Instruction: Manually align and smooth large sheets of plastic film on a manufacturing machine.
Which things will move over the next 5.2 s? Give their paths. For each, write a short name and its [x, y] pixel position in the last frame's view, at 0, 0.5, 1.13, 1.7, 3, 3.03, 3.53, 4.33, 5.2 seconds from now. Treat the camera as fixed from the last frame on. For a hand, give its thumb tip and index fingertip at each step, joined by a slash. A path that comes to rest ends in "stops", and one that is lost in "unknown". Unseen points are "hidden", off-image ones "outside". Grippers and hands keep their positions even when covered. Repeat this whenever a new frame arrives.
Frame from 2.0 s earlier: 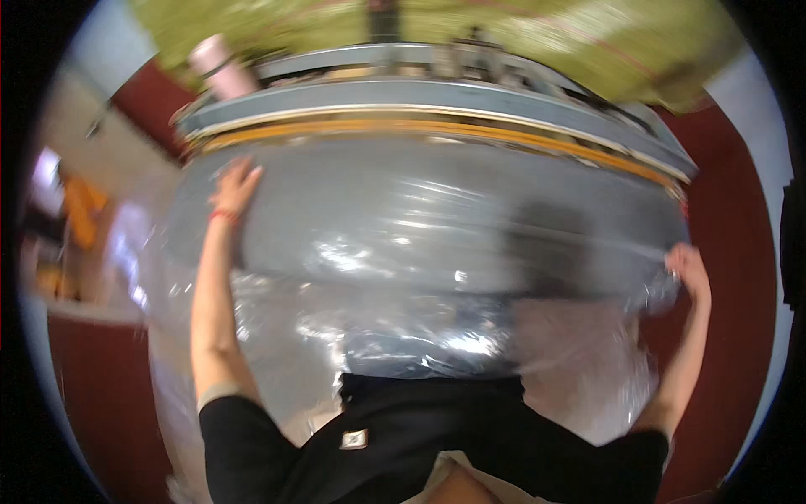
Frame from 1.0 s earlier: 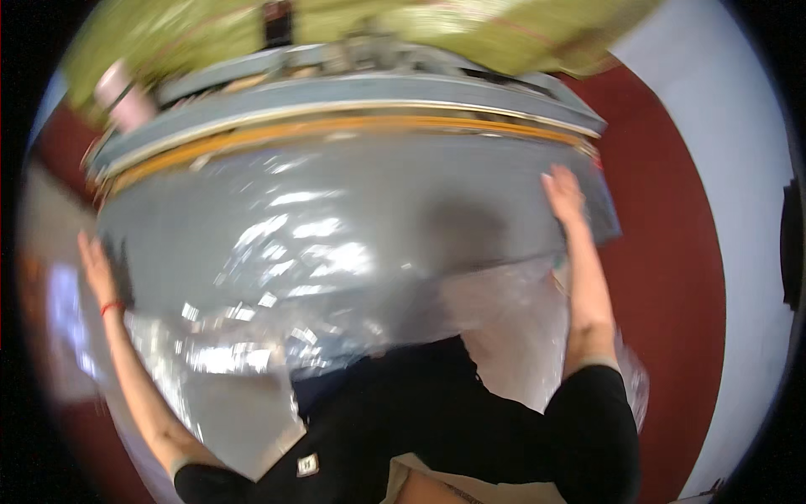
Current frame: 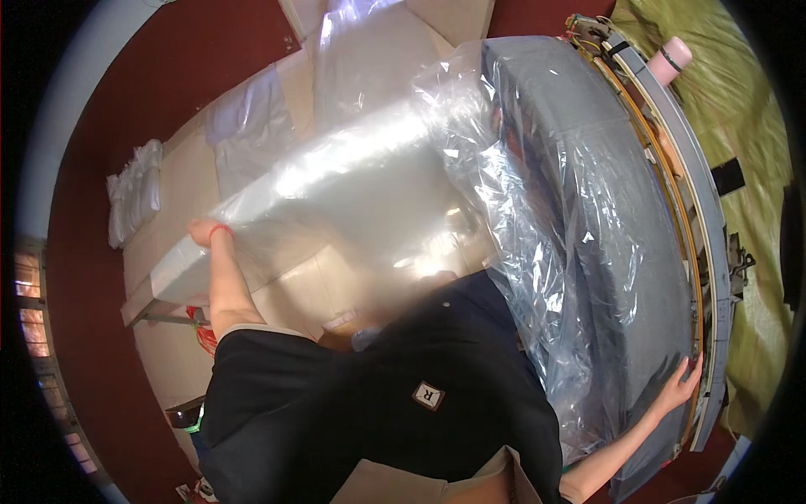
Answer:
large clear plastic film sheet: [542, 246] [576, 251] [635, 361] [605, 377] [624, 377] [624, 376] [601, 307] [577, 262] [582, 274]
left hand: [201, 214]/[200, 212] [652, 190]/[679, 183] [698, 177]/[693, 184] [632, 170]/[624, 171] [612, 202]/[619, 193] [605, 203]/[613, 192] [501, 72]/[498, 72] [573, 100]/[584, 89] [600, 112]/[600, 108]
right hand: [689, 357]/[702, 349] [621, 261]/[652, 211] [618, 474]/[623, 471] outside [659, 441]/[658, 450] [659, 441]/[658, 450] [660, 454]/[658, 456] [638, 484]/[632, 490] outside

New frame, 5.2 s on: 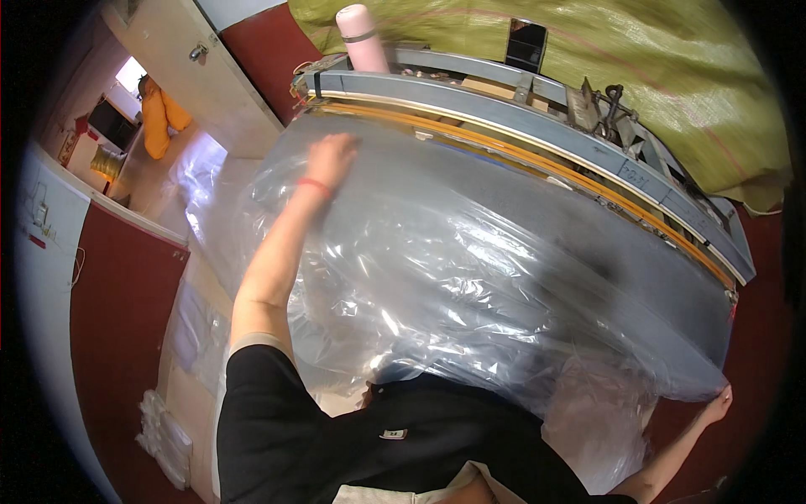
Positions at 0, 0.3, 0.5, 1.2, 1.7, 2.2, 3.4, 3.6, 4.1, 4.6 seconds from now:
large clear plastic film sheet: [460, 290] [479, 299] [532, 294] [554, 267] [543, 261] [492, 287] [518, 323] [539, 324] [599, 349] [601, 352]
left hand: [354, 151]/[350, 148] [368, 155]/[365, 152] [334, 122]/[327, 126] [312, 107]/[311, 112] [311, 109]/[314, 110] [319, 162]/[321, 158] [245, 126]/[242, 116] [296, 131]/[280, 119] [580, 234]/[579, 233] [679, 338]/[678, 337]
right hand: [730, 385]/[730, 383] [728, 390]/[728, 389] [744, 358]/[746, 349] [728, 278]/[726, 283] [738, 283]/[729, 283] [746, 293]/[755, 286] [733, 359]/[729, 365] [722, 343]/[722, 349] [727, 346]/[725, 353] [728, 337]/[726, 342]

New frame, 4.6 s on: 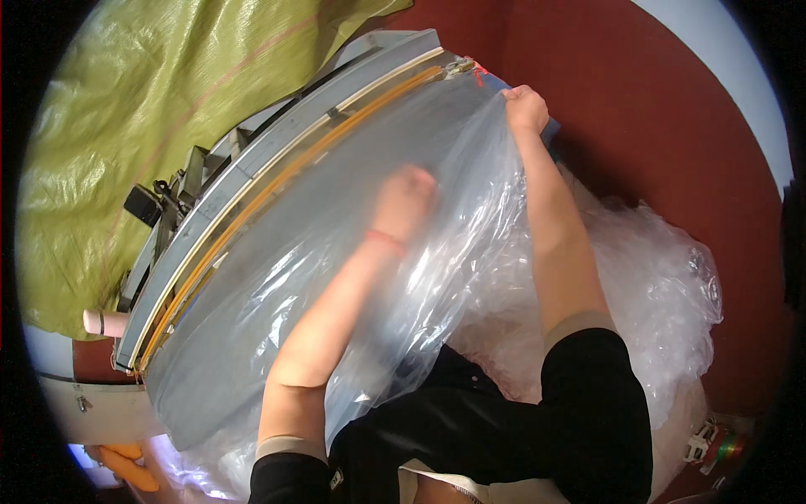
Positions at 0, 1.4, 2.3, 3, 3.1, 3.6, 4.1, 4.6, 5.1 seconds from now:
large clear plastic film sheet: [403, 277] [364, 333] [331, 364] [329, 347] [328, 348] [296, 361] [291, 318] [302, 293] [286, 309]
left hand: [429, 185]/[429, 185] [300, 429]/[306, 416] [289, 430]/[293, 430] [199, 406]/[187, 391] [207, 400]/[191, 387] [183, 372]/[181, 376] [145, 371]/[150, 369] [149, 356]/[154, 364] [146, 360]/[148, 359]
right hand: [509, 90]/[516, 94] [509, 91]/[520, 91] [509, 88]/[518, 86] [522, 88]/[531, 90] [519, 88]/[529, 89] [538, 83]/[539, 85] [525, 58]/[528, 58] [445, 68]/[455, 73] [454, 60]/[453, 68]

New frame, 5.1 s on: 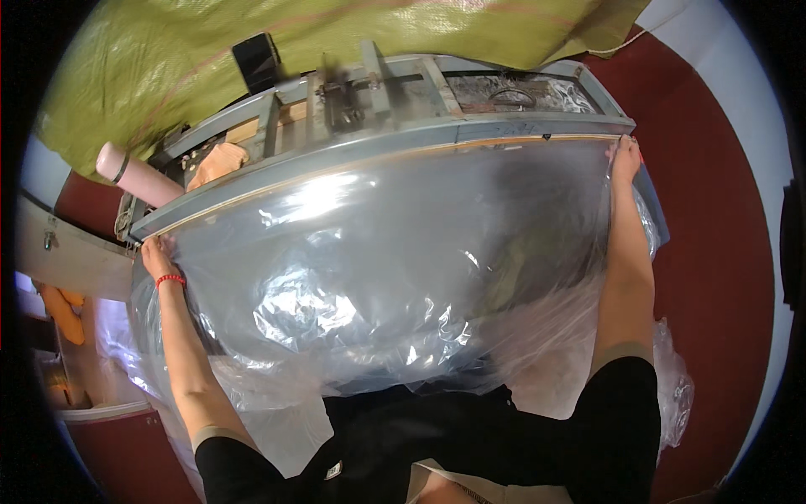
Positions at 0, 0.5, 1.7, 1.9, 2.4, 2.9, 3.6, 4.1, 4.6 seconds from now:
large clear plastic film sheet: [390, 271] [343, 327] [355, 371] [396, 337] [457, 299] [452, 332] [393, 309] [417, 322] [436, 303]
left hand: [151, 236]/[154, 236] [157, 301]/[157, 299] [83, 306]/[83, 303] [163, 275]/[156, 268] [208, 223]/[208, 214] [562, 299]/[559, 282] [341, 362]/[319, 309] [286, 259]/[269, 244] [221, 238]/[232, 247]
right hand: [625, 135]/[619, 139] [674, 164]/[680, 158] [678, 201]/[675, 213] [655, 195]/[659, 203] [647, 195]/[653, 201] [648, 197]/[653, 201] [647, 191]/[652, 196] [663, 194]/[660, 195] [675, 173]/[667, 170]

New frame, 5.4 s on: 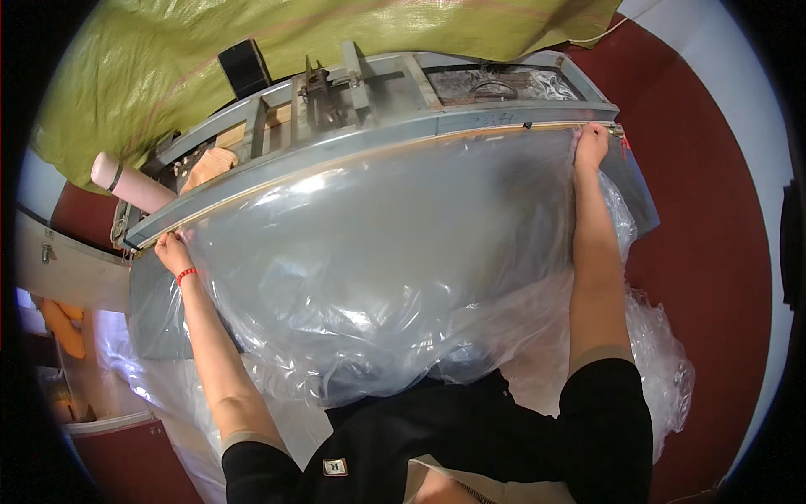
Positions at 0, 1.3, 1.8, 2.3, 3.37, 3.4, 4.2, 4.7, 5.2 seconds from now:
large clear plastic film sheet: [397, 271] [346, 384] [322, 342] [324, 307] [469, 296] [469, 297] [319, 348] [341, 287] [354, 300]
left hand: [170, 230]/[173, 228] [284, 309]/[271, 313] [184, 340]/[179, 338] [175, 291]/[153, 277] [585, 310]/[586, 300] [591, 316]/[594, 306] [71, 356]/[69, 352] [193, 282]/[179, 264] [223, 261]/[221, 252]
right hand: [585, 124]/[588, 124] [309, 306]/[301, 306] [471, 156]/[469, 147] [647, 182]/[649, 183] [640, 180]/[638, 184] [639, 180]/[638, 183] [632, 174]/[634, 177] [645, 182]/[647, 185] [675, 215]/[668, 214]

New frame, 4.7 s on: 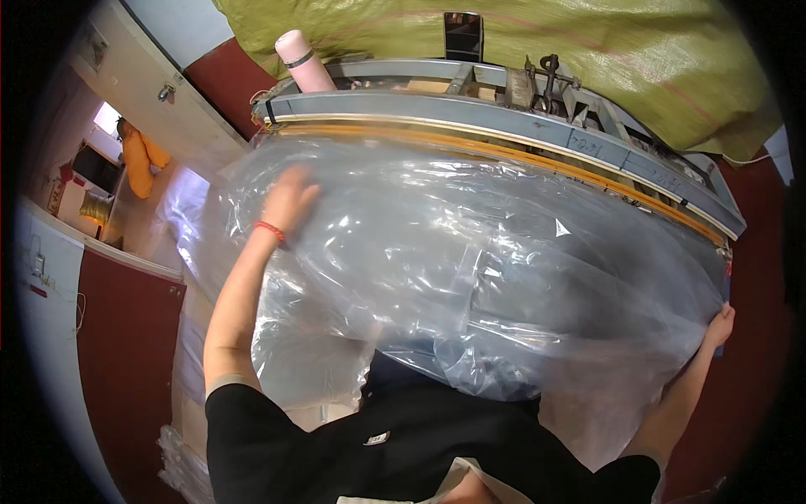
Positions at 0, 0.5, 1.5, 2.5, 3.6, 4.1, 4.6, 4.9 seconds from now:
large clear plastic film sheet: [460, 265] [462, 282] [528, 279] [508, 262] [459, 320] [456, 316] stops
left hand: [315, 191]/[308, 168] [364, 186]/[362, 178] [312, 120]/[314, 128] [303, 131]/[305, 132] [295, 285]/[297, 275] [326, 220]/[323, 204] [355, 235]/[343, 210] [332, 195]/[323, 192]
right hand: [727, 303]/[727, 306] [736, 345]/[731, 342] [748, 282]/[742, 279] [726, 235]/[727, 236] [691, 319]/[692, 327] stops

